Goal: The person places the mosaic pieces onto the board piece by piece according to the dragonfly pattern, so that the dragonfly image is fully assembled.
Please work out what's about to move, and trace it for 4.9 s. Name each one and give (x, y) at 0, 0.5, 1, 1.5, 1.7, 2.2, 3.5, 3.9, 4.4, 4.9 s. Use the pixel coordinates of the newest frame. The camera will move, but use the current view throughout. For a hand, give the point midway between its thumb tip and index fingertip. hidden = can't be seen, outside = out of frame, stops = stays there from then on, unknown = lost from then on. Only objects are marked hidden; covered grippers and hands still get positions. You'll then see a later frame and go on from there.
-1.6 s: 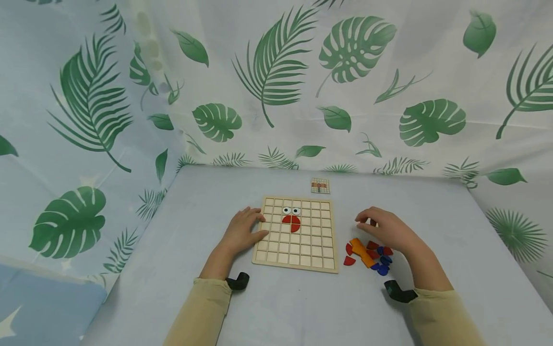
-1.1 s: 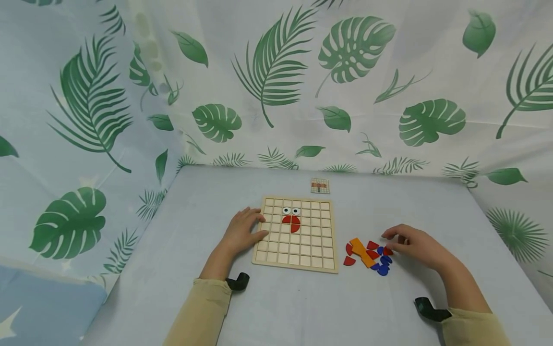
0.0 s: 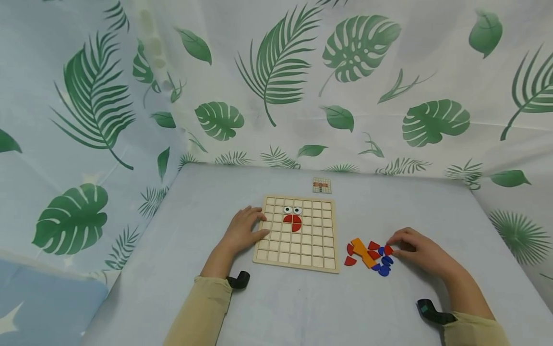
red quarter-circle tile: (389, 250) (388, 248) (388, 248) (387, 244) (388, 242) (375, 234) (291, 223) (287, 226) stops
right hand: (397, 248) (396, 248) (393, 247) (394, 245) (394, 244) (381, 236) (298, 224) stops

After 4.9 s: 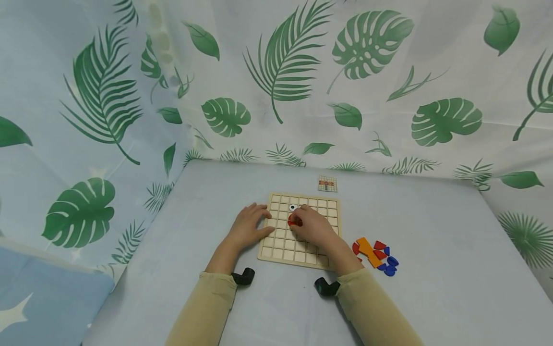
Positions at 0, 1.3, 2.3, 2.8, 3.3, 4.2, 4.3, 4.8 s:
orange square tile: (364, 249) (364, 249) (364, 249) (365, 249) (366, 248) (357, 229) (350, 227) (317, 211)
right hand: (299, 224) (382, 229) (388, 244) (376, 249) (374, 249) (366, 231) (360, 228) (327, 212)

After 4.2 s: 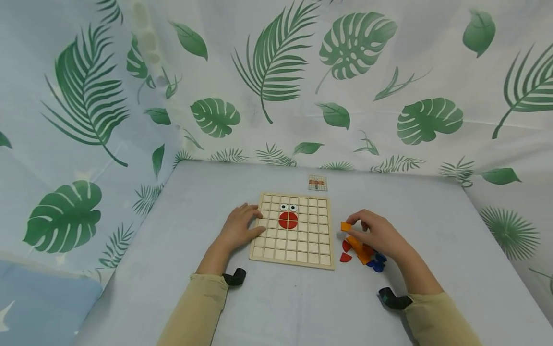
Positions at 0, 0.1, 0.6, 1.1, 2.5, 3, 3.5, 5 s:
orange square tile: (347, 227) (340, 225) (307, 210) (284, 209) (274, 214) stops
right hand: (355, 228) (349, 226) (317, 211) (295, 209) (283, 213) (284, 212) (312, 207) (374, 239)

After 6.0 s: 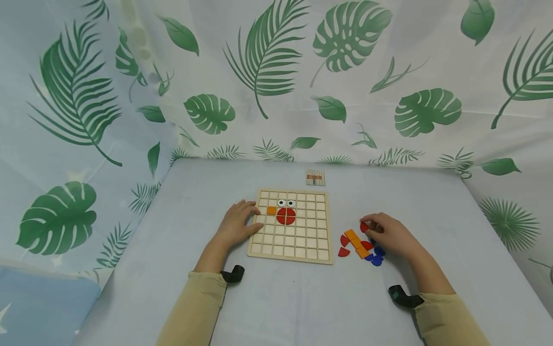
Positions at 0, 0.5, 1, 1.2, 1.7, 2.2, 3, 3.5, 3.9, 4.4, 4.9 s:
red quarter-circle tile: (364, 227) (363, 228) (359, 220) (349, 213) (313, 202) (284, 203) (263, 209) stops
right hand: (372, 227) (371, 228) (369, 222) (360, 215) (322, 203) (294, 203) (273, 208) (272, 209) (282, 204) (334, 200) (374, 225)

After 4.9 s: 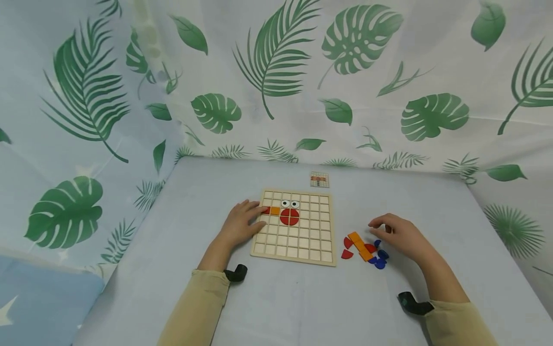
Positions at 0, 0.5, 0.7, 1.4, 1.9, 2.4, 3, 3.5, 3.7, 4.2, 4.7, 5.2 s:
orange square tile: (354, 236) (354, 236) (354, 236) (358, 236) (359, 237) (360, 233) (343, 223) (314, 215) (303, 214) (280, 216) (274, 219) (273, 219)
right hand: (378, 228) (368, 233) (364, 235) (368, 235) (369, 234) (370, 230) (352, 220) (324, 211) (312, 210) (291, 211) (286, 214) (285, 215)

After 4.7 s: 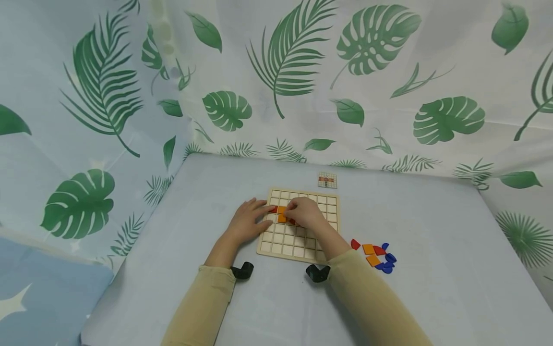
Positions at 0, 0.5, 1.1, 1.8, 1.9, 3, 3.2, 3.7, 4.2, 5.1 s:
red quarter-circle tile: (355, 244) (355, 244) (355, 244) (355, 244) (355, 244) (354, 242) (354, 242) (355, 238) (345, 231) (289, 215)
right hand: (294, 214) (293, 215) (306, 204) (361, 214) (370, 221) (363, 243) (364, 243) (365, 239) (354, 233) (299, 215)

